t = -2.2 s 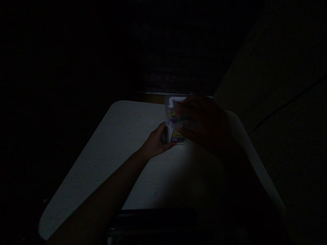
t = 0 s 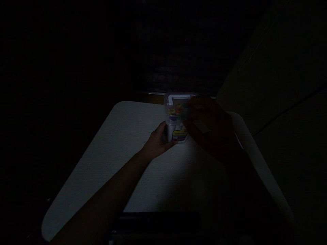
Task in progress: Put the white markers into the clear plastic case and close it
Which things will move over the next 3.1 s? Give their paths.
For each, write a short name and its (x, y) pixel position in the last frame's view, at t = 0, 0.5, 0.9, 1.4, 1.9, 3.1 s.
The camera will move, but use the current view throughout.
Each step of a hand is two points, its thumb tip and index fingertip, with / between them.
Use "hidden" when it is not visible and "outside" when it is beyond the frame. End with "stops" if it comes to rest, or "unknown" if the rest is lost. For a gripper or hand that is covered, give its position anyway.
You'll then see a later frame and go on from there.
clear plastic case with hinged lid: (178, 120) (179, 121) (179, 122) (179, 122) (179, 123) (185, 137)
left hand: (178, 142)/(172, 122) (178, 141)/(172, 123) (178, 145)/(175, 125) (178, 145)/(175, 127) (177, 144)/(175, 126) (178, 151)/(180, 132)
right hand: (187, 120)/(183, 122) (190, 123)/(185, 119) (197, 113)/(185, 101) (192, 115)/(187, 99) (196, 114)/(189, 99) (199, 116)/(191, 105)

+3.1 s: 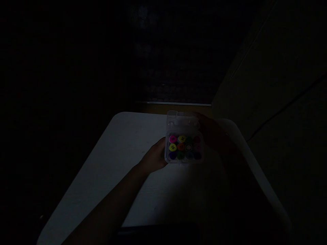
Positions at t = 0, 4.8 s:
clear plastic case with hinged lid: (183, 146) (168, 132)
left hand: (177, 159)/(178, 140) (161, 138)/(153, 123)
right hand: (195, 125)/(187, 115) (213, 144)/(214, 138)

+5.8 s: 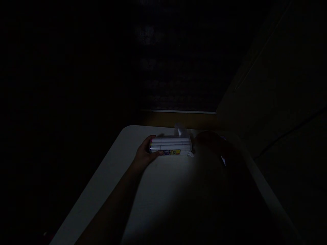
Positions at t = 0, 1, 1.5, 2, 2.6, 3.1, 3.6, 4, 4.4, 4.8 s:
clear plastic case with hinged lid: (171, 145) (164, 145) (160, 145) stops
white marker with light green ends: hidden hidden hidden hidden hidden (201, 170) (205, 212) (198, 187) (197, 177) (199, 174)
left hand: (163, 152)/(155, 137) (154, 147)/(146, 131) (149, 145)/(146, 136) (149, 144)/(146, 135) (150, 145)/(145, 134) (151, 144)/(147, 139) (151, 144)/(148, 139) (150, 144)/(147, 138) (150, 143)/(148, 138) (149, 143)/(147, 135)

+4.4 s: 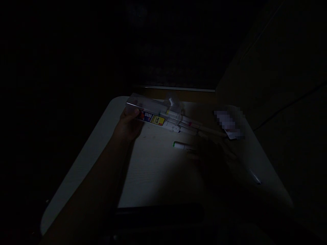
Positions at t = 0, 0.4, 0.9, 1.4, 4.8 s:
clear plastic case with hinged lid: (153, 113) (153, 114) (152, 113) (142, 110) (125, 94)
white marker with light green ends: (193, 148) (195, 147) (193, 140) hidden (196, 152)
white marker with dark yellow ends: (205, 159) (209, 157) (205, 149) hidden (206, 155)
left hand: (141, 110)/(138, 104) (140, 110)/(137, 101) (140, 110)/(135, 100) (128, 103)/(128, 103) (146, 114)/(129, 100)
right hand: (196, 159)/(195, 143) (222, 160)/(226, 143) (189, 148)/(195, 123) (176, 133)/(180, 116) (158, 138)/(158, 113)

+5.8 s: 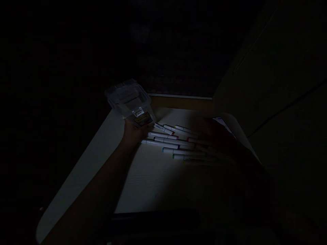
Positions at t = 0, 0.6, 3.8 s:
clear plastic case with hinged lid: (136, 110) (143, 109) hidden
left hand: (154, 126)/(144, 116) (160, 129)/(154, 119) unknown
right hand: (199, 138)/(200, 123) (190, 151)/(192, 135) unknown

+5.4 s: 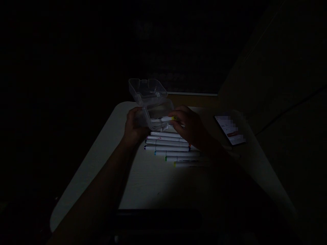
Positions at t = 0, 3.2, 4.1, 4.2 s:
white marker with bright yellow ends: (162, 120) (145, 121) stops
white marker with dark green ends: hidden (181, 108) (168, 117) (167, 117)
right hand: (172, 121)/(166, 117) (206, 102)/(203, 94) (184, 120)/(177, 115) (185, 120)/(177, 114)

